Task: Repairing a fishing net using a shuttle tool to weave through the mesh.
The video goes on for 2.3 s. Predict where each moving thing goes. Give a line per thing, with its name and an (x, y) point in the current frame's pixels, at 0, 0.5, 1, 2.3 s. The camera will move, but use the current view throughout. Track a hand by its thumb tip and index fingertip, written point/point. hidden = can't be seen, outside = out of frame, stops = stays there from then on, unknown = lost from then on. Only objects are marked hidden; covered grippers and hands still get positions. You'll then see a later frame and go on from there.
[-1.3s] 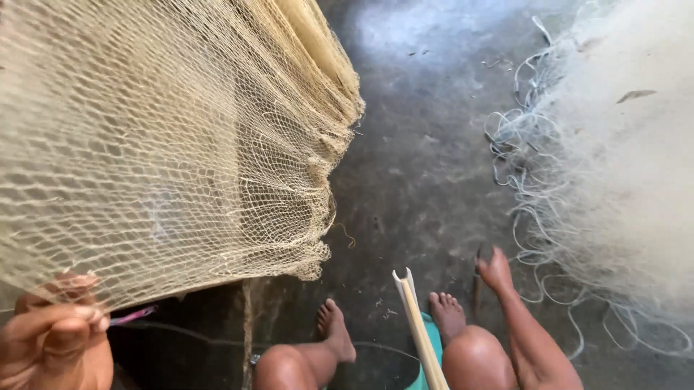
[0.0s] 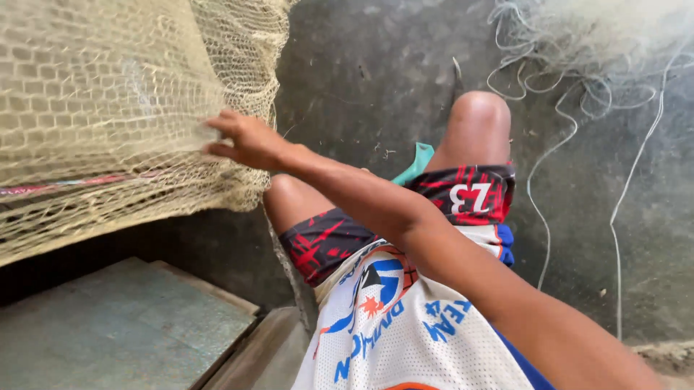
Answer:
beige fishing net: (136, 119) (151, 163) (169, 163) (157, 200)
white netting shuttle with twine: (208, 133) (224, 339) hidden (96, 324)
right hand: (207, 150)/(201, 123) (231, 314)/(220, 317) (210, 380)/(190, 377) (132, 306)/(132, 299)

